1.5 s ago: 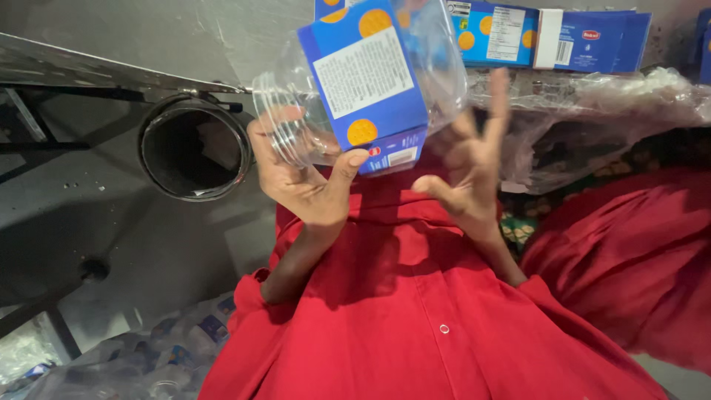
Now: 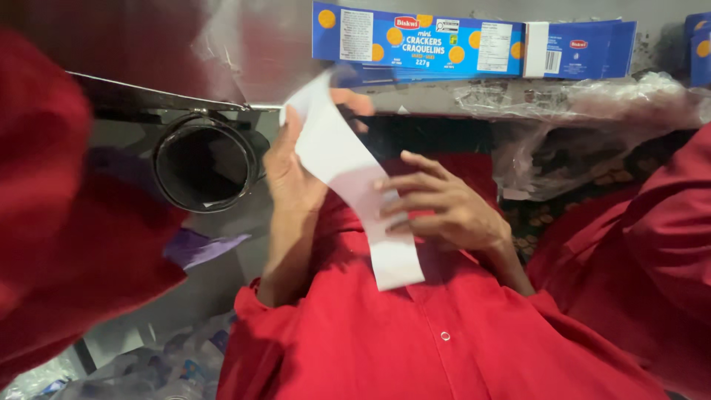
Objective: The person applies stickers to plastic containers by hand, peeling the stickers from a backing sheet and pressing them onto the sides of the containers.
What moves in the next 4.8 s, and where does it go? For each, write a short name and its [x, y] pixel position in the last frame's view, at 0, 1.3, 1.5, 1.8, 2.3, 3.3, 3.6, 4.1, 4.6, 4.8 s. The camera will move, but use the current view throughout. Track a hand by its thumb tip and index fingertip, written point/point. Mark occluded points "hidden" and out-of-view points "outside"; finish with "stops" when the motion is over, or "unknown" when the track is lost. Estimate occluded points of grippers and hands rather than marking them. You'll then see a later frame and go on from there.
blue cracker sticker strip: [350, 178] [427, 176] [324, 123] [330, 217] [420, 204] [429, 208] [434, 211] [411, 187] [399, 177] [395, 177]
white backing paper piece: hidden hidden hidden hidden hidden [443, 159] [497, 160] hidden hidden hidden
left hand: [286, 116]/[350, 105] [438, 190]/[435, 185] [279, 105]/[273, 100] [206, 144]/[226, 146] [432, 188]/[430, 178] [433, 194]/[437, 178] [434, 206]/[446, 192] [414, 195]/[417, 148] [392, 184]/[391, 123] [392, 182]/[390, 123]
right hand: [404, 240]/[395, 236] [550, 140]/[534, 150] [398, 217]/[407, 182] [455, 171]/[462, 150] [448, 168]/[469, 153] [432, 174]/[460, 175] [513, 141]/[503, 153] [559, 164]/[551, 149] outside [689, 37]/outside

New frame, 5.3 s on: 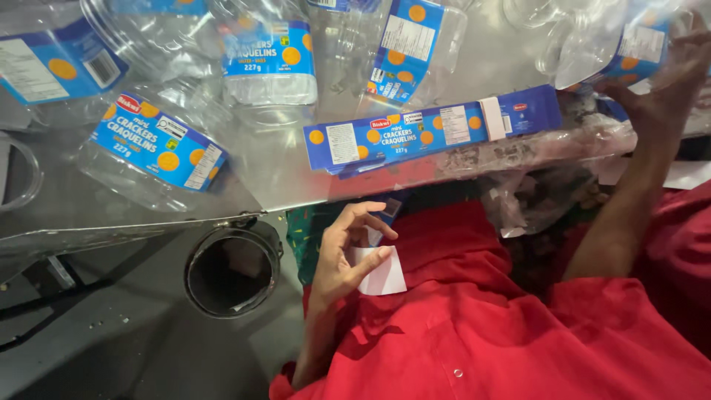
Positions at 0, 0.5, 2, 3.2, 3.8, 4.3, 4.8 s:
blue cracker sticker strip: [380, 250] [391, 253] [409, 252] [385, 256] [375, 249] [368, 254] [363, 253]
clear jar with blue cracker label: [624, 47] hidden [431, 65] [397, 64] hidden hidden hidden
clear jar with blue cracker label: [411, 50] [411, 50] [411, 50] [411, 50] [411, 50] [314, 22] hidden
clear plastic jar: hidden [455, 170] [492, 244] hidden hidden hidden hidden
left hand: [388, 251]/[380, 208] [401, 247]/[390, 187] [442, 271]/[438, 206] [400, 261]/[391, 206] [382, 254]/[373, 204] [376, 260]/[363, 212] [375, 263]/[359, 208]
right hand: [596, 87]/[685, 26] [605, 153]/outside [497, 287]/[476, 206] [384, 73]/[361, 8] [342, 79]/[324, 7] [307, 52]/[289, 5] unknown

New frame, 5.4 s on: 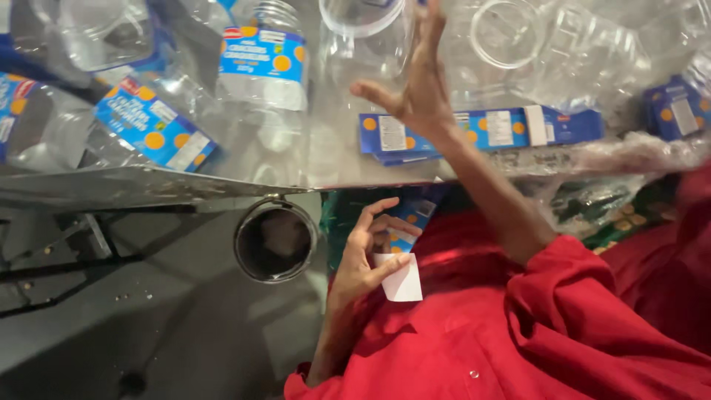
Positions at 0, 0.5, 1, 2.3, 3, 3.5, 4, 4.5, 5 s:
blue cracker sticker strip: [402, 250] [430, 254] [463, 279] [483, 265] [442, 271] [420, 196] [441, 191] [479, 254] hidden
clear plastic jar: [364, 47] [364, 47] [364, 47] [415, 268] [421, 275] [389, 183] [439, 192] [452, 253] hidden
left hand: [410, 258]/[396, 201] [441, 256]/[437, 185] [498, 277]/[533, 178] [402, 281]/[385, 249] [403, 305]/[389, 257] [334, 226]/[345, 198] [415, 229]/[400, 208] [466, 262]/[439, 233] [341, 187]/[297, 151]
right hand: [347, 91]/outside [433, 227]/[431, 167] [455, 240]/[460, 220] [483, 255]/[473, 239] [445, 253]/[441, 244] [442, 239]/[462, 217] [456, 226]/[467, 217] [451, 190]/[463, 157] [415, 162]/[426, 115]

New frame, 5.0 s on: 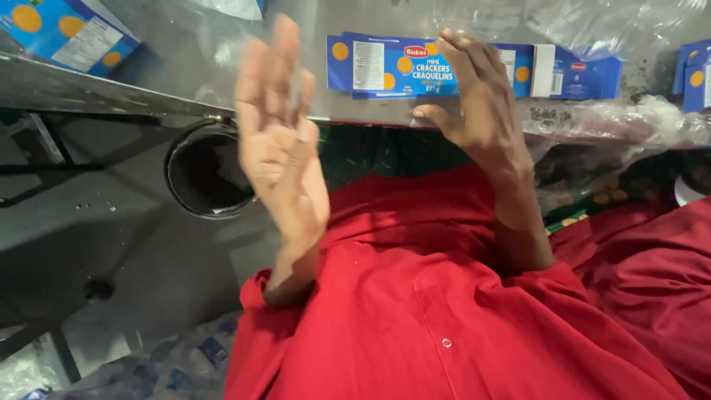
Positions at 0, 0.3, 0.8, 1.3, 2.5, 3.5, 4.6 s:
blue cracker sticker strip: [475, 69] [476, 63] [444, 42] [425, 171] [340, 237] [410, 213] [505, 176]
left hand: [307, 133]/[250, 68] [361, 147]/[356, 134] [421, 159]/[391, 101] [431, 185]/[427, 171] [300, 162]/[299, 151] [427, 197]/[421, 194] [539, 11]/outside
right hand: [414, 105]/[441, 41] [423, 78]/[424, 48] [454, 73]/[457, 74] [438, 147]/[449, 125] [468, 173]/[477, 152] [612, 148]/[582, 160] [556, 163]/[537, 174]

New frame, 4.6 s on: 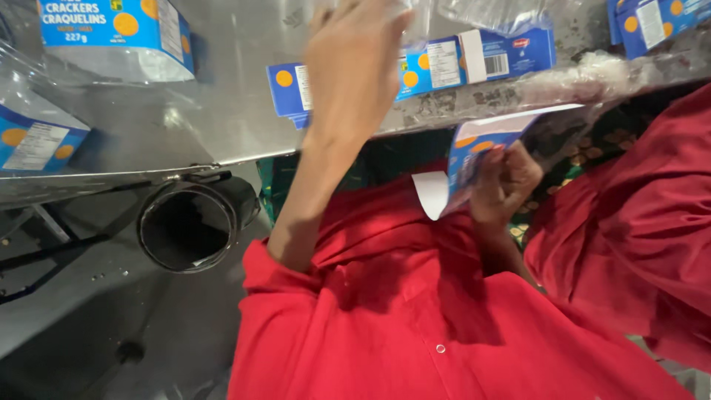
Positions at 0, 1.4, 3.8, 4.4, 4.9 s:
blue cracker sticker strip: [472, 161] [374, 247] hidden hidden hidden
clear plastic jar: [372, 22] [353, 245] hidden hidden hidden
blue cracker sticker strip: [417, 67] [417, 67] [417, 67] [389, 68] [321, 160]
left hand: [412, 23]/[391, 10] [335, 283]/[329, 230] unknown
right hand: [498, 146]/[485, 160] [384, 229]/[377, 212] [333, 94]/[332, 49] [339, 78]/[336, 72] [326, 171]/[327, 160]

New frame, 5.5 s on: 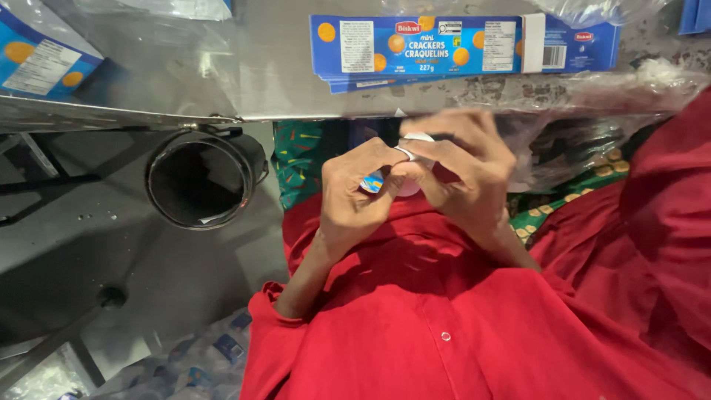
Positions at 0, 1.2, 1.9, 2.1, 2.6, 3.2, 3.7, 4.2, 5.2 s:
blue cracker sticker strip: [391, 176] [416, 185] [367, 223] [405, 213] [410, 229] [403, 207] [492, 307] [604, 182] [433, 222]
clear plastic jar: outside outside outside outside outside outside outside outside [372, 221]
left hand: [404, 173]/[407, 162] [424, 189]/[430, 183] [340, 178]/[339, 176] [417, 194]/[415, 181] [423, 193]/[428, 183] [415, 201]/[417, 168] [643, 276]/[644, 255] outside [354, 258]/[345, 203]
right hand: [411, 156]/[418, 145] [526, 129]/[504, 139] [443, 170]/[460, 143] [434, 166]/[459, 152] [431, 172]/[438, 168] [620, 134]/[611, 124] [466, 169]/[474, 147] [633, 189]/[616, 163] [456, 207]/[440, 191]

